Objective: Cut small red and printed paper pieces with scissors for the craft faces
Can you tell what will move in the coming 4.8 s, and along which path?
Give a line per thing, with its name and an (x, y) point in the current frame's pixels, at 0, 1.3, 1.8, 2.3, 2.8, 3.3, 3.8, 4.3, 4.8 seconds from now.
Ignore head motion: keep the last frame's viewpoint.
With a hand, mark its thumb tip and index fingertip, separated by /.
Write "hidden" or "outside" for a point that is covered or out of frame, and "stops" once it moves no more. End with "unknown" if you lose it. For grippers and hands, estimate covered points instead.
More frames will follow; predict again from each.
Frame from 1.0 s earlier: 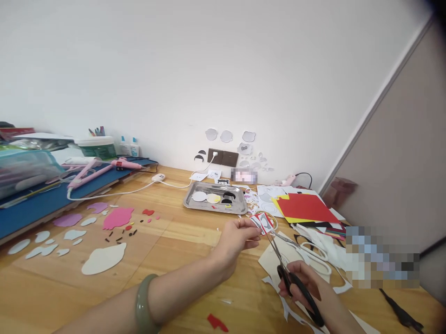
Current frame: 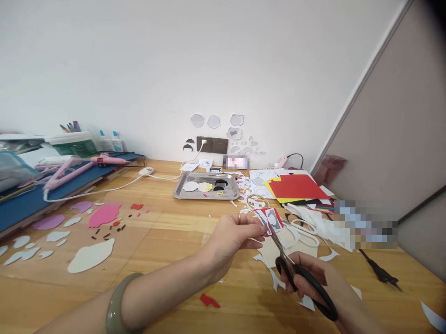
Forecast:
black-handled scissors: (290, 263) hidden (296, 271) (283, 264) (274, 260) (282, 260) (294, 267) (291, 270) (290, 270)
red paper piece with printed template: (268, 222) (274, 226) (274, 226) (273, 226) (240, 193) (247, 203) (261, 214) (268, 223) (270, 226)
left hand: (268, 230)/(268, 232) (276, 239)/(275, 242) (278, 241)/(276, 243) (277, 239)/(273, 243) (243, 199)/(243, 202) (252, 212)/(253, 210) (262, 218)/(263, 222) (269, 225)/(272, 233) (272, 230)/(272, 237)

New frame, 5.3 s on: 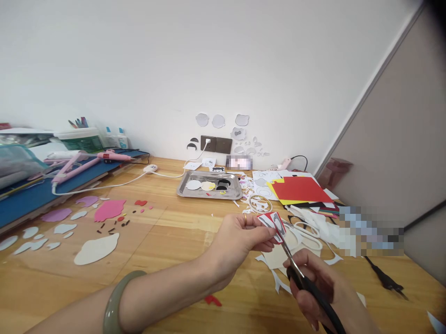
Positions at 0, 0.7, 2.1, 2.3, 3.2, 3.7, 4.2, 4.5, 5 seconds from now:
black-handled scissors: (295, 271) (300, 272) (300, 274) (300, 272) (294, 270) (291, 269) (287, 266) (286, 265) (290, 261)
red paper piece with printed template: (272, 225) (273, 221) (280, 233) (282, 229) (283, 242) (276, 248) (272, 244) (272, 247) (269, 240)
left hand: (280, 231)/(281, 236) (277, 224)/(278, 232) (284, 239)/(287, 244) (283, 232)/(282, 236) (283, 241)/(281, 244) (281, 248)/(276, 248) (274, 240)/(271, 242) (274, 246)/(272, 246) (270, 242)/(269, 234)
right hand: (298, 291)/(287, 277) (298, 287)/(295, 279) (287, 284)/(292, 274) (280, 277)/(293, 269) (284, 281)/(287, 268) (275, 277)/(276, 264) (284, 269)/(276, 269) (272, 272)/(278, 267) (295, 245)/(279, 261)

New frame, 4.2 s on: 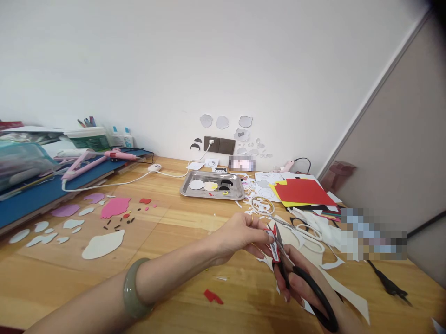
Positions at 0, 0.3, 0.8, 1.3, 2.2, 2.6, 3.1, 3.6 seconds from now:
black-handled scissors: (289, 267) (288, 266) (292, 262) (303, 243) (262, 287) (249, 259) (242, 266) (245, 259)
red paper piece with printed template: (275, 245) (274, 247) (271, 241) (263, 222) (218, 268) (204, 257) (185, 267) (217, 259)
left hand: (276, 241)/(273, 243) (276, 247)/(274, 247) (272, 242)/(272, 235) (264, 217)/(259, 215) (230, 283)/(229, 277) (204, 263)/(213, 245) (192, 263)/(184, 270) (217, 250)/(220, 250)
right hand: (286, 270)/(278, 270) (274, 272)/(280, 268) (297, 247)/(280, 262) (283, 247)/(291, 237) (223, 282)/(250, 253) (237, 263)/(258, 253) (240, 265)/(248, 261) (243, 255)/(246, 260)

